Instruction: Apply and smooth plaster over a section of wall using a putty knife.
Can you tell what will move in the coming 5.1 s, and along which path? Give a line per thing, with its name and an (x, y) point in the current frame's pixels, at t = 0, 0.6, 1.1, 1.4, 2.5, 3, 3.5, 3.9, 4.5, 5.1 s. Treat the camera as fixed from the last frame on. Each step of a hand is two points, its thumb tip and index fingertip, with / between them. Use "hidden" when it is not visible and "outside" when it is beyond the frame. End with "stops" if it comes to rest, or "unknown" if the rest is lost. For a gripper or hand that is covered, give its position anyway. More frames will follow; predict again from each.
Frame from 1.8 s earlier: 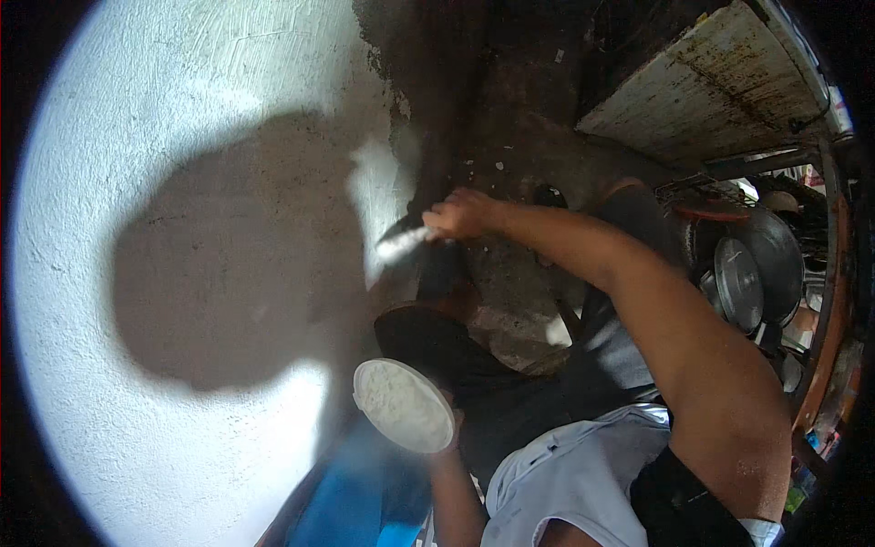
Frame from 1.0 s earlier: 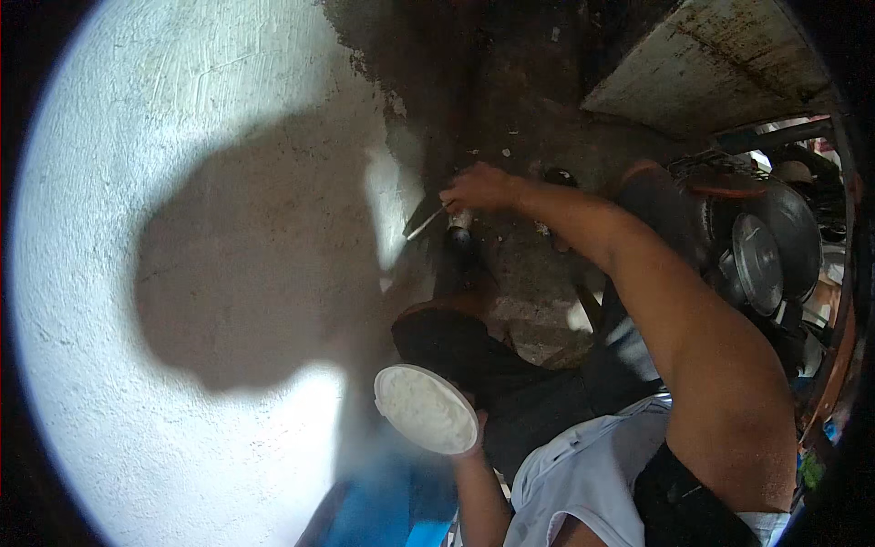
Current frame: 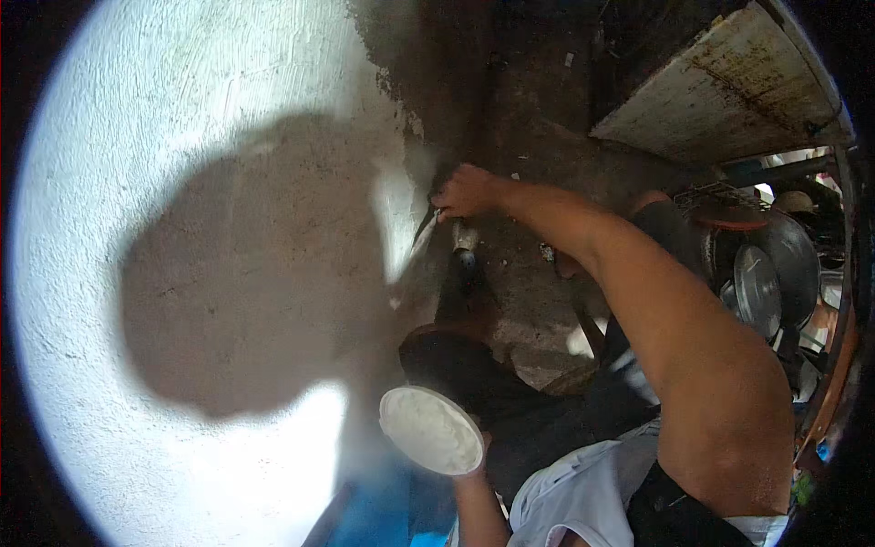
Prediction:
metal putty knife with black handle: (431, 223) (429, 246) (456, 216) (437, 228) (438, 238) (463, 216) (469, 228) (469, 235) (458, 241) (450, 252)
round white tub of plaster: (432, 431) (436, 430) (435, 433) (434, 435) (436, 434) (433, 426) (446, 394) (446, 398) (437, 423) (436, 428)
left hand: (421, 437)/(439, 413) (444, 447)/(449, 413) (458, 447)/(455, 417) (425, 447)/(439, 418) (464, 446)/(454, 416) (443, 435)/(446, 408) (413, 420)/(427, 382) (415, 417)/(433, 379) (421, 434)/(434, 404) (423, 433)/(435, 403)
right hand: (443, 219)/(443, 201) (444, 244)/(445, 226) (467, 214)/(471, 198) (445, 232)/(449, 219) (451, 235)/(452, 220) (477, 217)/(488, 204) (491, 232)/(498, 217) (493, 237)/(492, 246) (459, 247)/(453, 266) (459, 268)/(471, 269)

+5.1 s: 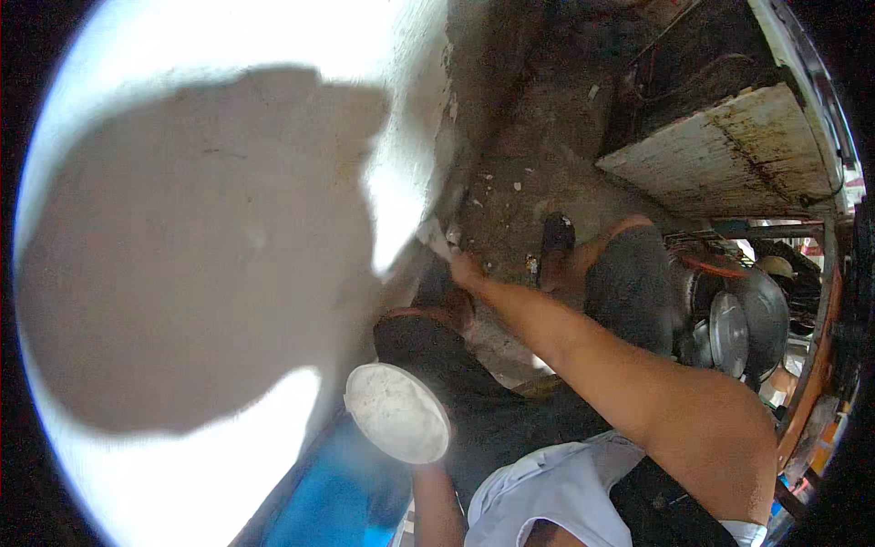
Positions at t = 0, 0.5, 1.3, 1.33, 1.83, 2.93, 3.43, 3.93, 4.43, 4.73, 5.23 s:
metal putty knife with black handle: (440, 243) (488, 207) (571, 193) (571, 193) (574, 196) (521, 271) (521, 271) (520, 270) (529, 273) (546, 281) (557, 13)
round white tub of plaster: (398, 413) (417, 379) (451, 298) (455, 290) (475, 265) (487, 269) (490, 269) (493, 269) (490, 265) (479, 267) (471, 260)
left hand: (383, 417)/(402, 388) (373, 394)/(404, 355) (397, 333)/(436, 274) (404, 322)/(441, 262) (423, 273)/(457, 231) (430, 267)/(463, 220) unknown
right hand: (446, 261)/(457, 265) (513, 235)/(517, 225) (574, 212)/(568, 219) (573, 212)/(567, 220) (589, 243)/(598, 222) (542, 306)/(557, 278) (540, 306)/(554, 281) (540, 308)/(553, 279) (564, 305)/(553, 296) (589, 314)/(556, 308) (571, 65)/(580, 48)

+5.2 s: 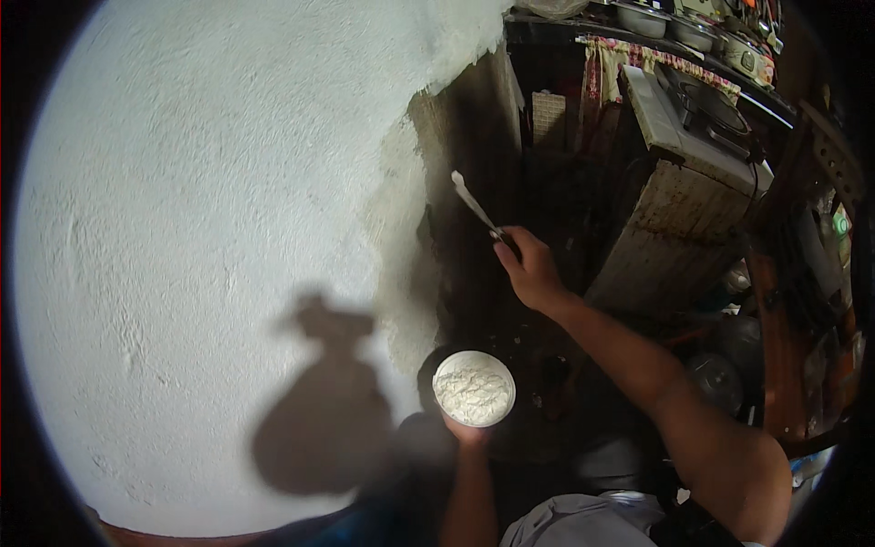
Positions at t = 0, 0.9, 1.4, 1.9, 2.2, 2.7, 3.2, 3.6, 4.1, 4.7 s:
metal putty knife with black handle: (484, 217) (437, 175) (433, 146) (431, 144) (444, 187) (432, 176) (483, 181) (443, 165) (467, 177) (454, 194)
left hand: (439, 398)/(457, 372) (431, 412)/(450, 390) (435, 411)/(451, 389) (435, 410)/(451, 387) (436, 409)/(455, 385) (437, 409)/(454, 387) (436, 406)/(458, 383) (437, 413)/(455, 391) unknown
right hand: (496, 247)/(501, 233) (450, 195)/(455, 179) (446, 172)/(450, 151) (447, 171)/(451, 151) (456, 207)/(458, 184) (444, 201)/(445, 177) (498, 191)/(484, 205) (460, 173)/(454, 197) (482, 186)/(478, 211) (464, 199)/(460, 222)

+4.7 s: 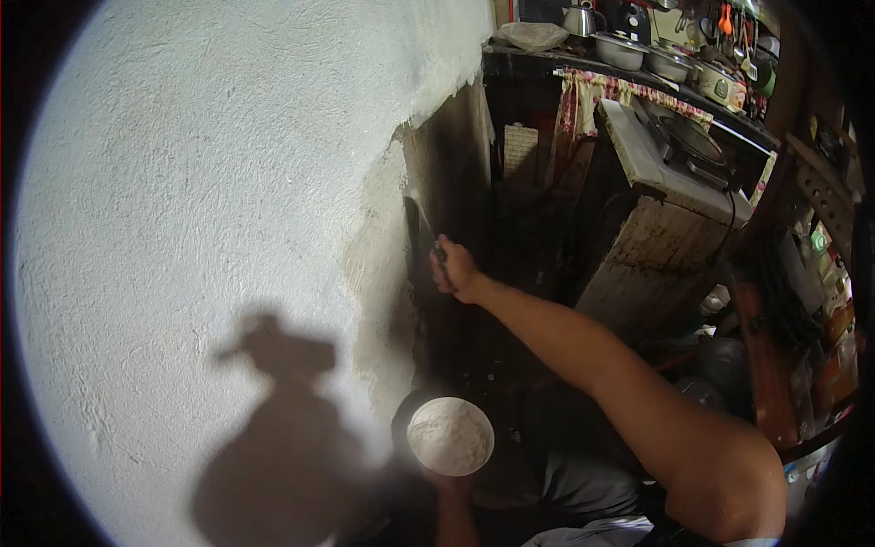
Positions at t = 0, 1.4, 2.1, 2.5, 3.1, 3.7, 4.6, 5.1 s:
metal putty knife with black handle: (431, 232) (418, 217) (510, 364) (532, 369) (524, 369) (518, 367) (426, 171) (436, 172)
left hand: (412, 447)/(433, 419) (410, 446)/(432, 416) (412, 443)/(435, 416) (429, 438)/(451, 409) (419, 444)/(442, 415) (418, 443)/(441, 413) (413, 452)/(431, 424) (419, 445)/(437, 415)
right hand: (441, 238)/(437, 263) (431, 223)/(426, 247) (528, 365)/(532, 372) (544, 374)/(554, 375) (533, 379)/(545, 374) (528, 378)/(540, 371) (438, 186)/(446, 201) (445, 184)/(456, 193)

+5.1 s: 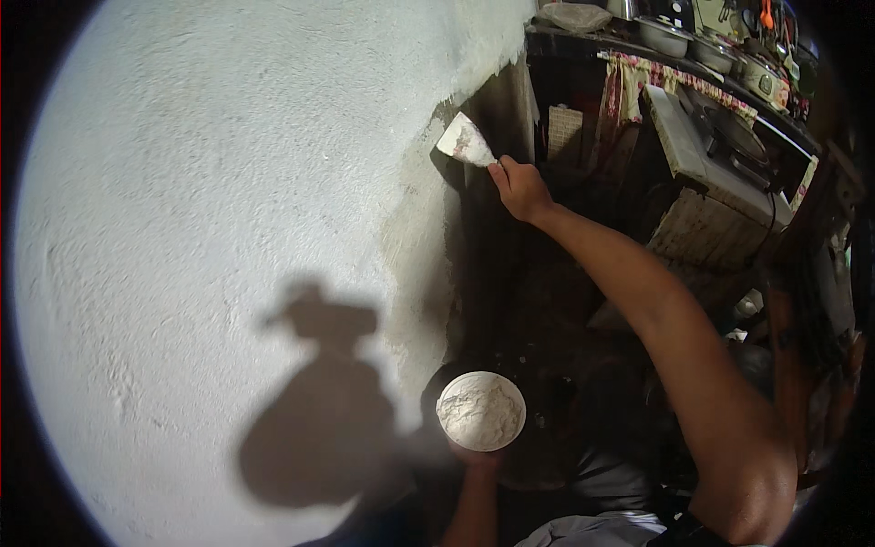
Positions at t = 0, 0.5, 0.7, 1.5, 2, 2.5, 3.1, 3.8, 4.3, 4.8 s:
metal putty knife with black handle: (477, 150) (483, 162) (496, 173) (447, 164) (454, 152) (471, 166) (463, 153) (513, 194) (490, 187) (454, 214)
right hand: (486, 163)/(498, 173) (493, 179)/(510, 182) (506, 194)/(520, 192) (468, 196)/(474, 188) (470, 188)/(479, 175) (490, 192)/(497, 179) (478, 188)/(486, 174) (519, 226)/(511, 220) (501, 221)/(499, 195) (471, 243)/(465, 205)

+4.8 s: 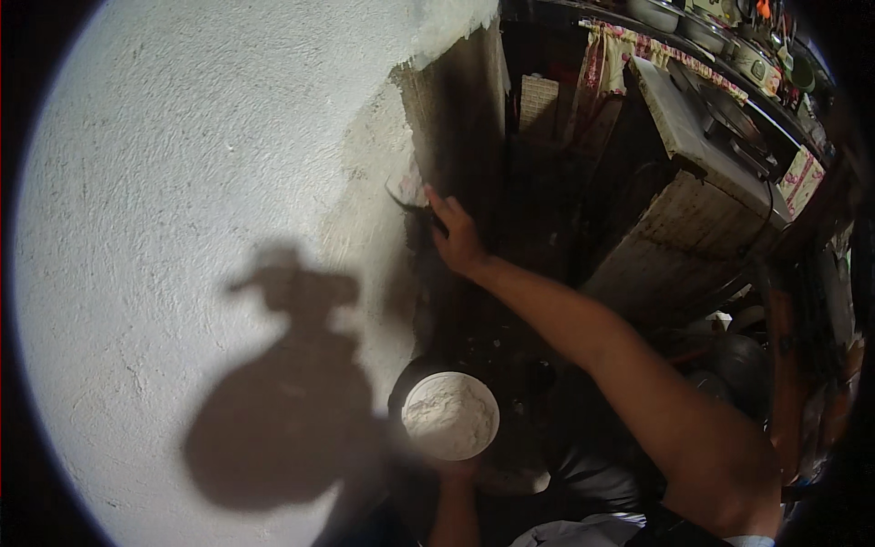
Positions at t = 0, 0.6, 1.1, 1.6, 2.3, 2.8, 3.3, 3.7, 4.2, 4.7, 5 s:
metal putty knife with black handle: (416, 196) (413, 177) (421, 153) (497, 235) (432, 175) (504, 329) (469, 413) (461, 420) (459, 426) (463, 426) (473, 412)
left hand: (413, 434)/(434, 403) (409, 427)/(432, 395) (417, 420)/(433, 388) (417, 416)/(436, 385) (411, 421)/(430, 388) (416, 421)/(434, 387) (402, 423)/(421, 385) (406, 421)/(423, 384) (408, 420)/(425, 383) (408, 418)/(425, 383) (411, 416)/(433, 382)
right hand: (437, 227)/(429, 185) (434, 222)/(426, 175) (447, 200)/(437, 154) (518, 275)/(499, 264) (440, 200)/(445, 212) (518, 348)/(524, 335) (495, 429)/(493, 407) (487, 438)/(484, 416) (485, 443)/(482, 421) (486, 441)/(481, 418) (498, 429)/(494, 415)

